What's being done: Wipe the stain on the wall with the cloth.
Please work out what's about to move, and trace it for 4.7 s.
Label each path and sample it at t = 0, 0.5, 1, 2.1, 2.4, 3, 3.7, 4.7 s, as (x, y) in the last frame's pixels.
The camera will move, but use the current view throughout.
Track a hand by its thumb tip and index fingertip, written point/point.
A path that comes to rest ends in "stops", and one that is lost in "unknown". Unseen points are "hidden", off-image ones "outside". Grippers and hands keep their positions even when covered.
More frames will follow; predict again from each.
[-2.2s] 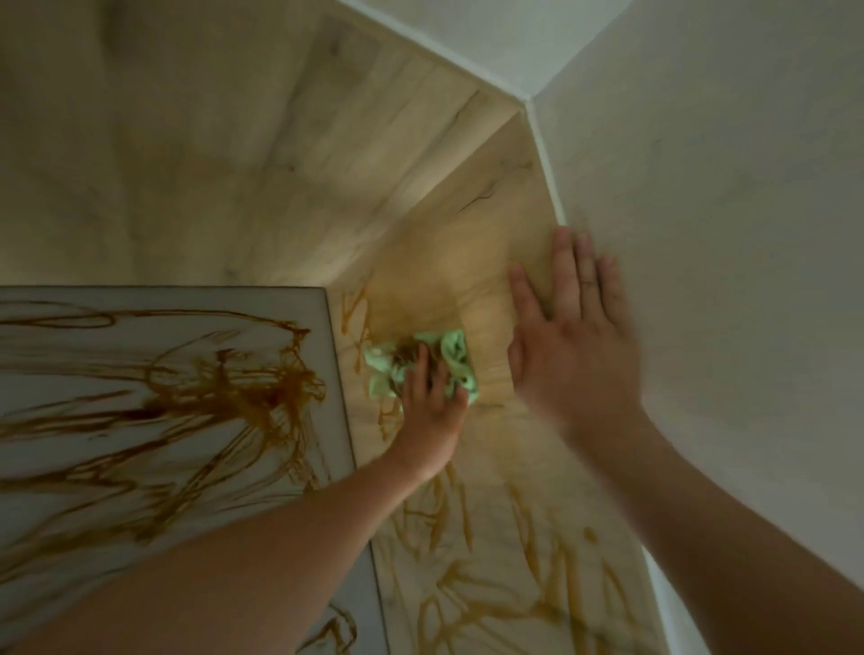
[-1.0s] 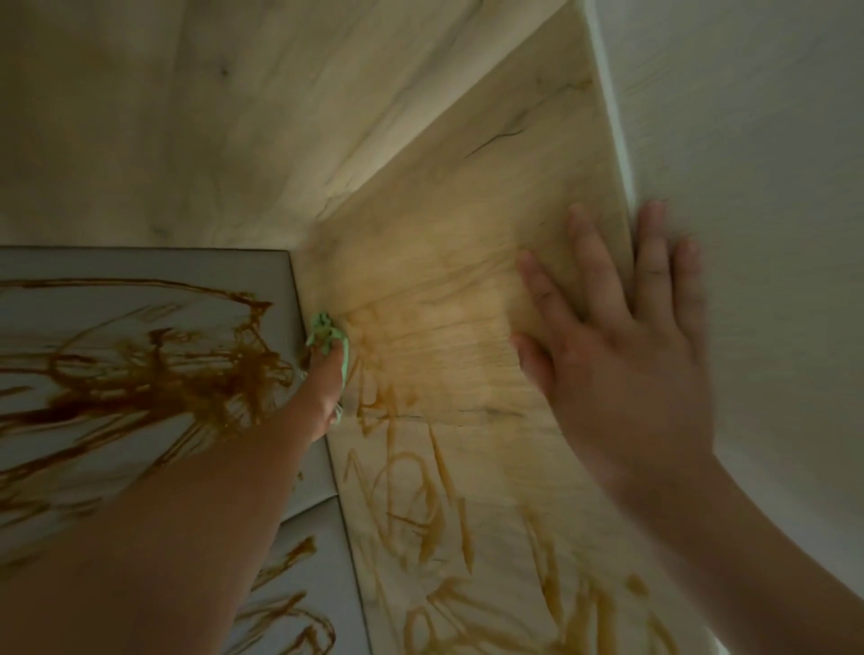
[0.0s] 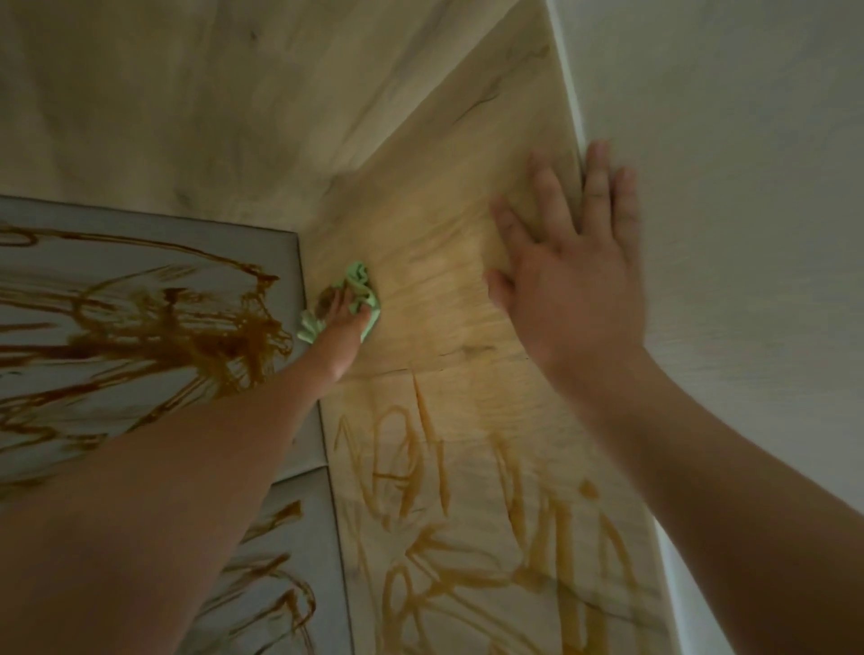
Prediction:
green cloth: (340, 304) (407, 395) (339, 389) (478, 488) (539, 503) (382, 466) (424, 546) hidden
left hand: (364, 298)/(343, 284) (448, 390)/(412, 361) (351, 383)/(338, 391) (544, 501)/(474, 453) (579, 590)/(594, 518) (407, 511)/(410, 471) (451, 499)/(435, 496) unknown
right hand: (491, 266)/(507, 194) (490, 262)/(509, 189) (502, 255)/(514, 193) outside/(667, 654) outside (618, 571)/(582, 563) (610, 584)/(588, 585) outside

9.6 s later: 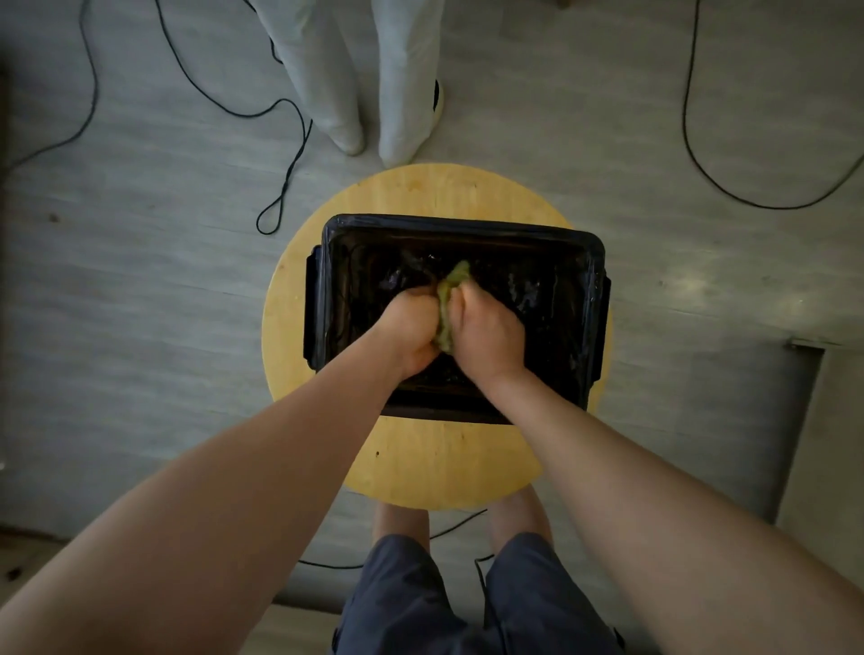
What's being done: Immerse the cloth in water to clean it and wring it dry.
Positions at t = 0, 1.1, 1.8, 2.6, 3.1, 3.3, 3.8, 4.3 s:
green cloth: (448, 305) (443, 297) (450, 317) (429, 309) (423, 305) (419, 307) (448, 310) (435, 301)
left hand: (446, 309)/(467, 309) (426, 305)/(420, 289) (440, 306)/(460, 300) (430, 304)/(445, 312) (416, 299)/(421, 301) (415, 298)/(436, 314) (423, 304)/(423, 296) (417, 292)/(439, 293)
right hand: (454, 290)/(455, 310) (477, 295)/(498, 295) (464, 280)/(463, 316) (427, 285)/(422, 320) (448, 295)/(454, 307) (394, 313)/(412, 351) (486, 285)/(504, 290) (420, 300)/(414, 343)

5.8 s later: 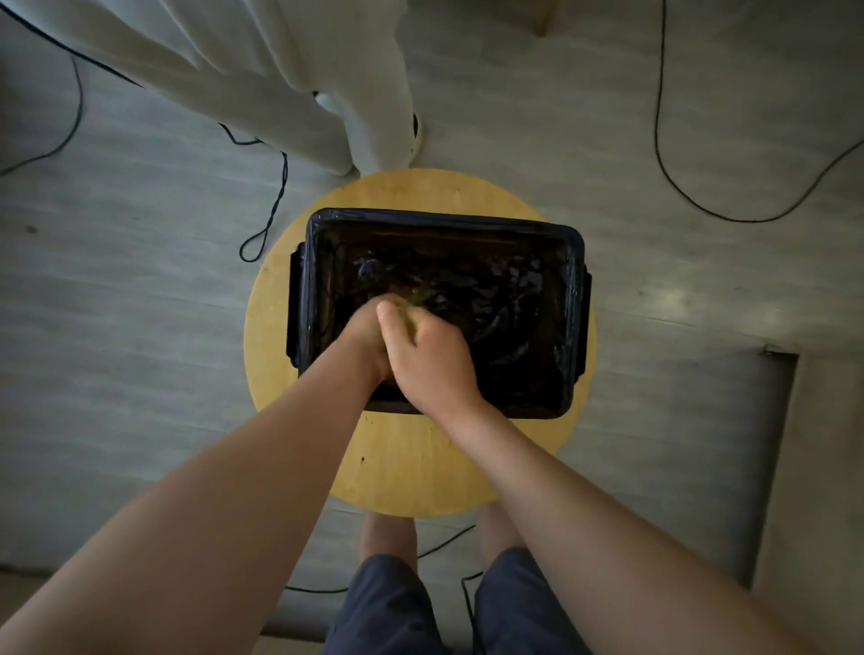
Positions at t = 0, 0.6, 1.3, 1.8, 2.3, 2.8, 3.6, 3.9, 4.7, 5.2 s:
green cloth: (409, 308) (426, 298) (448, 294) (433, 318) (438, 333) (442, 304) (431, 323) (440, 318) (426, 317) (438, 343)
left hand: (401, 315)/(406, 321) (407, 297)/(406, 296) (418, 300)/(398, 288) (435, 337)/(431, 306) (433, 352)/(434, 263) (448, 342)/(439, 325) (417, 321)/(418, 313) (409, 302)/(413, 284) (461, 333)/(451, 320) (455, 383)/(462, 361)
right hand: (387, 304)/(383, 330) (445, 296)/(449, 311) (483, 281)/(494, 287) (462, 276)/(450, 305) (444, 271)/(423, 305) (446, 255)/(438, 280) (425, 330)/(451, 328) (431, 343)/(436, 346) (468, 362)/(434, 309) (456, 339)/(454, 305)

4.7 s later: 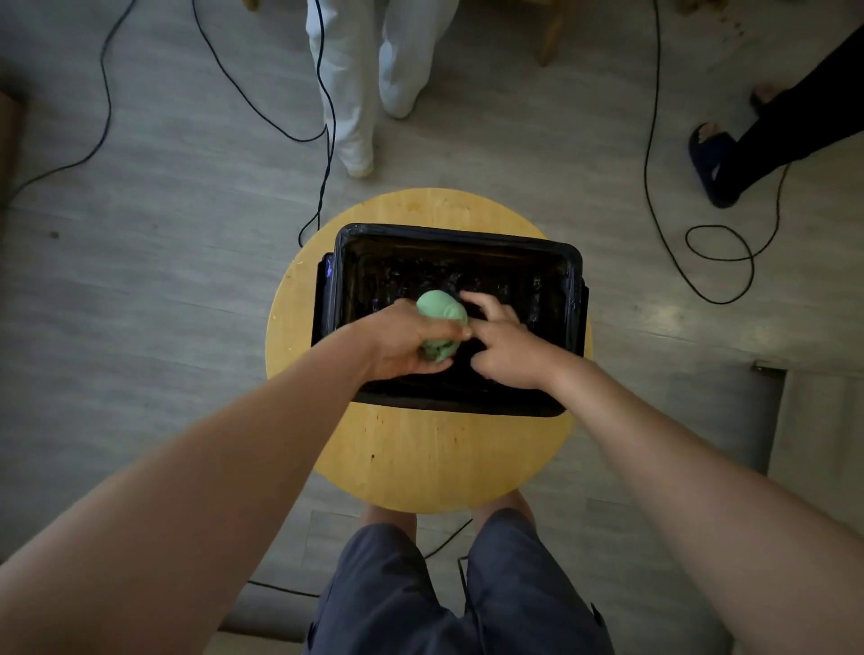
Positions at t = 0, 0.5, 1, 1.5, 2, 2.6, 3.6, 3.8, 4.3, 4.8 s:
green cloth: (440, 321) (450, 345) (451, 336) (453, 340) (449, 328) (457, 331) (454, 322) (447, 317) (471, 324) outside
left hand: (471, 336)/(461, 325) (466, 379)/(472, 361) (463, 383)/(457, 363) (445, 340)/(443, 324) (471, 371)/(464, 355) (446, 347)/(430, 351) (446, 347)/(423, 346) (436, 330)/(423, 328) (463, 360)/(442, 290) outside
right hand: (476, 363)/(446, 315) (466, 342)/(465, 312) (461, 356)/(445, 306) (458, 328)/(460, 319) (456, 328)/(442, 266) (465, 321)/(462, 314) (468, 326)/(469, 320) (460, 321)/(461, 320) (489, 347)/(479, 294) outside

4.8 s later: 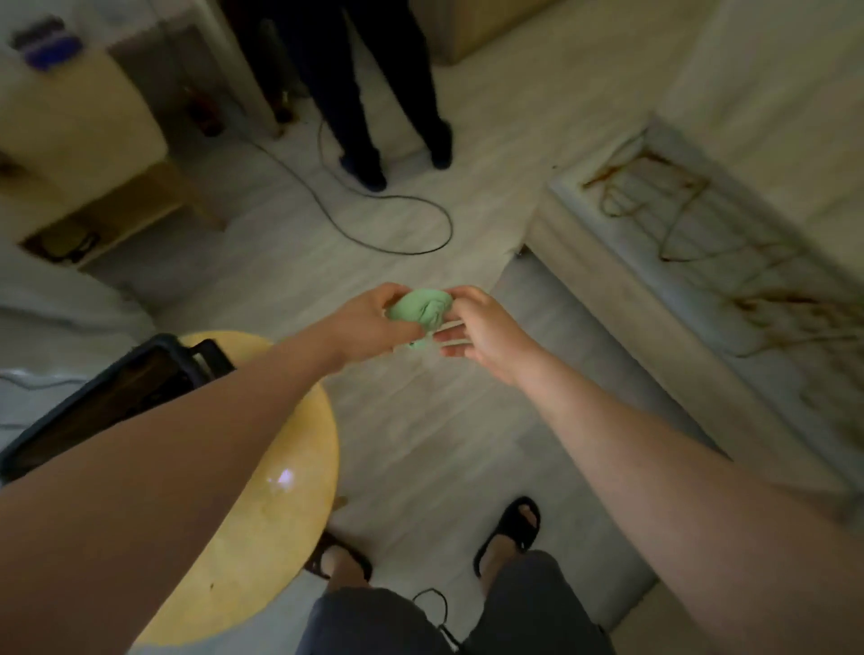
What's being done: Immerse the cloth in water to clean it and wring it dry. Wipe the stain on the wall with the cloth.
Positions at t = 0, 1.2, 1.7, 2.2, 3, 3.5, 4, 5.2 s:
green cloth: (421, 311) outside outside outside outside outside outside outside
left hand: (423, 333)/(417, 303) outside outside outside outside outside outside outside
right hand: (445, 305)/(434, 301) outside outside outside outside outside outside outside

